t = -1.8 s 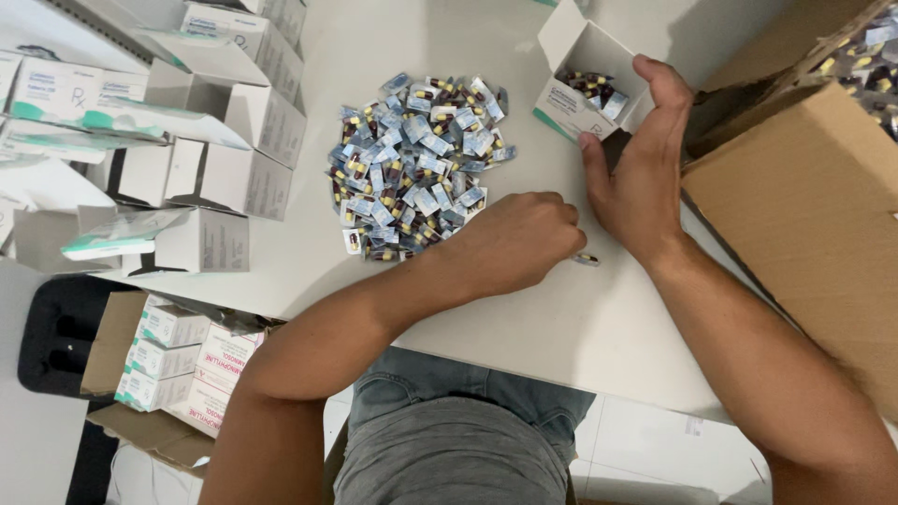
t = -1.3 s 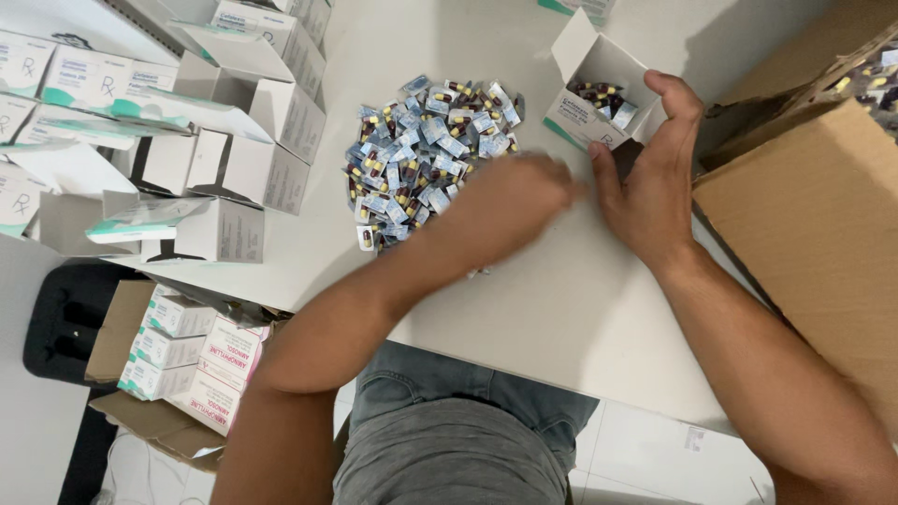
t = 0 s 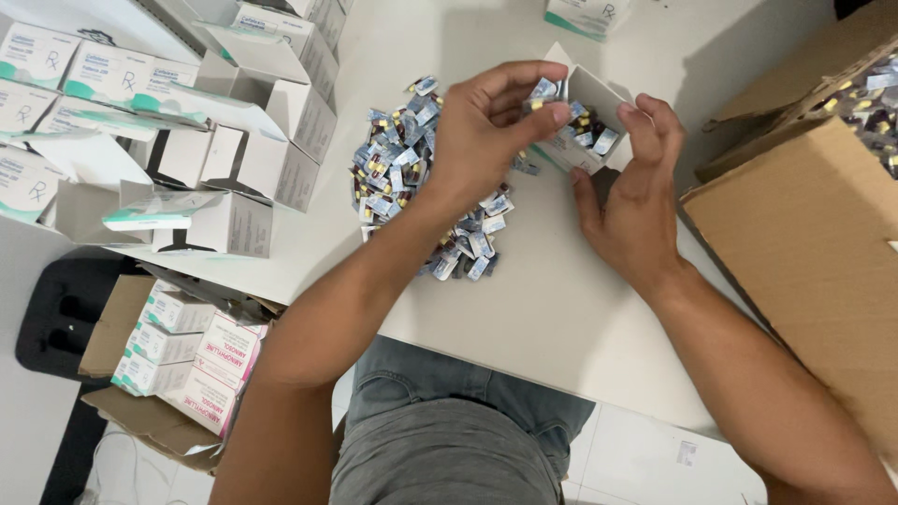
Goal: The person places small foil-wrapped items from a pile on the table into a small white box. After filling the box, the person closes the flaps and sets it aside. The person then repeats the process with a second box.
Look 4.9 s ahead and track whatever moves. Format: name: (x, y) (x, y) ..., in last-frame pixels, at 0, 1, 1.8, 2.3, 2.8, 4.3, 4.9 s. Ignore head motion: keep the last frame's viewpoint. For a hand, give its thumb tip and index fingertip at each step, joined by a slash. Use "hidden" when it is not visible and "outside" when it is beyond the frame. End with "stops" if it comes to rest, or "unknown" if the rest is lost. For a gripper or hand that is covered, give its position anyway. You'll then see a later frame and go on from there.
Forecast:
small open white medicine box: (582, 128) (587, 124) (592, 125) (588, 126) (588, 122) (609, 114) (583, 124)
bunch of foil-wrapped capsules: (544, 95) (557, 88) (566, 98) (560, 95) (558, 90) hidden hidden
bunch of foil-wrapped capsules: hidden hidden hidden hidden hidden (514, 126) (544, 120)
left hand: (565, 114)/(563, 72) (568, 100)/(566, 67) (579, 106)/(585, 68) (572, 97)/(569, 77) (577, 100)/(576, 72) (521, 208)/(529, 144) (566, 136)/(574, 104)
right hand: (580, 171)/(626, 109) (581, 174)/(588, 110) (583, 175)/(598, 103) (579, 172)/(600, 98) (580, 176)/(597, 98) (608, 159)/(664, 102) (582, 174)/(630, 113)

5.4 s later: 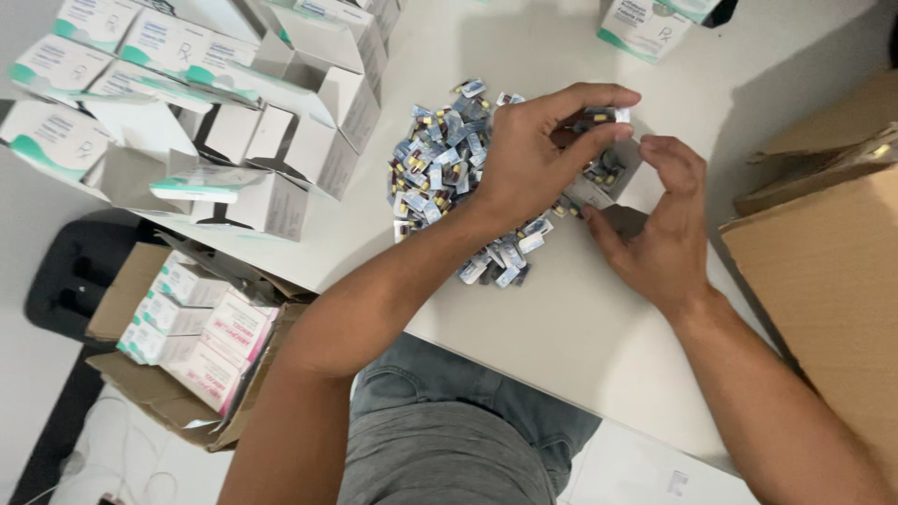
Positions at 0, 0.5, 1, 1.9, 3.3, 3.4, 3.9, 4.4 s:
small open white medicine box: (606, 167) (601, 172) (607, 174) (609, 173) (619, 170) (627, 165) (666, 132) (653, 136)
left hand: (622, 134)/(631, 94) (615, 134)/(634, 97) (617, 119)/(622, 82) (611, 122)/(619, 97) (639, 131)/(658, 88) (644, 143)/(660, 91) (610, 273)/(623, 257) (560, 229)/(577, 198)
right hand: (590, 211)/(645, 149) (590, 215)/(641, 151) (591, 214)/(647, 153) (591, 215)/(659, 151) (598, 209)/(676, 146) (609, 200)/(689, 144) (652, 177)/(731, 135) (642, 181)/(716, 139)

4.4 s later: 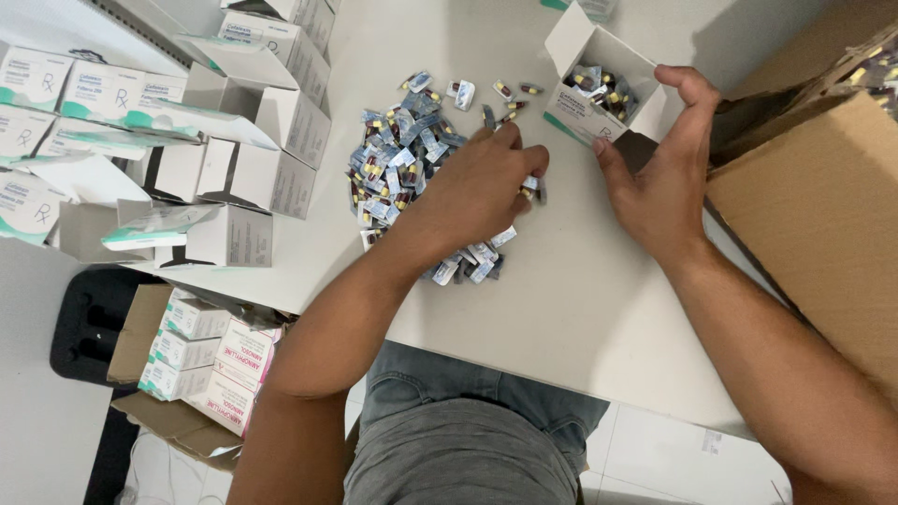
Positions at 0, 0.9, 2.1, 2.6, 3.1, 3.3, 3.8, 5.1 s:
small open white medicine box: (600, 91) (593, 93) (589, 96) (583, 98) (567, 112) (567, 114) (569, 113) (618, 83)
bunch of foil-wrapped capsules: (530, 185) (544, 188) (524, 161) (533, 124) (542, 85) (540, 81) (535, 99) hidden
left hand: (521, 206)/(533, 170) (550, 223)/(553, 174) (505, 173)/(534, 155) (543, 124)/(549, 99) (544, 94)/(542, 53) (544, 97)/(541, 53) (549, 102)/(535, 48) (505, 138)/(518, 131)
right hand: (600, 141)/(665, 84) (594, 142)/(657, 85) (590, 145)/(653, 86) (585, 152)/(643, 89) (566, 164)/(578, 102) (565, 164)/(577, 97) (569, 167)/(572, 101) (622, 137)/(663, 57)

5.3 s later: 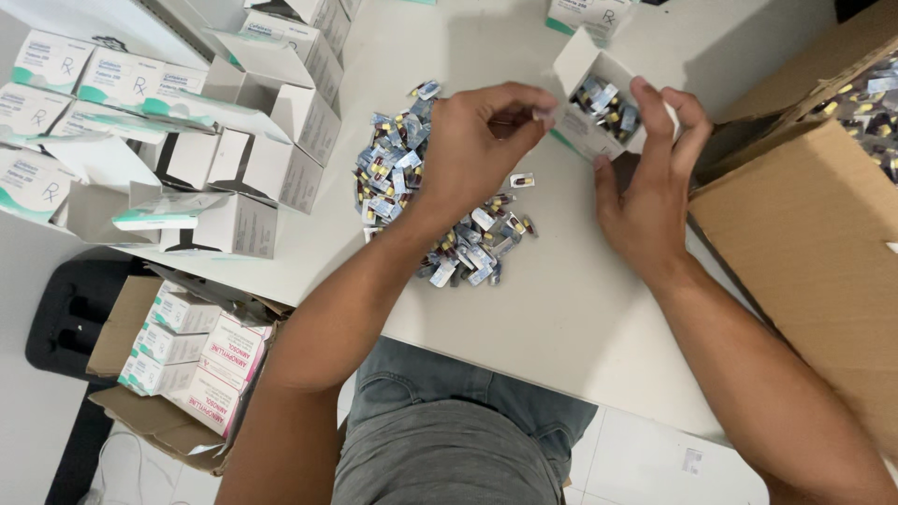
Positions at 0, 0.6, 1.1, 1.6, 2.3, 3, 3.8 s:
small open white medicine box: (600, 111) (559, 141) (563, 137) (575, 130) (590, 117) (587, 118) (561, 136)
bunch of foil-wrapped capsules: (535, 116) (520, 104) (556, 105) hidden hidden hidden hidden
bunch of foil-wrapped capsules: hidden hidden hidden hidden hidden (534, 190) (546, 123)
left hand: (542, 120)/(546, 101) (540, 104)/(533, 82) (552, 110)/(552, 93) (554, 127)/(541, 83) (527, 194)/(525, 181) (521, 213)/(534, 198) (551, 125)/(540, 108)
right hand: (604, 161)/(640, 95) (568, 191)/(548, 139) (567, 184)/(584, 116) (583, 177)/(621, 99) (595, 160)/(660, 99) (590, 163)/(652, 107) (566, 183)/(578, 120)

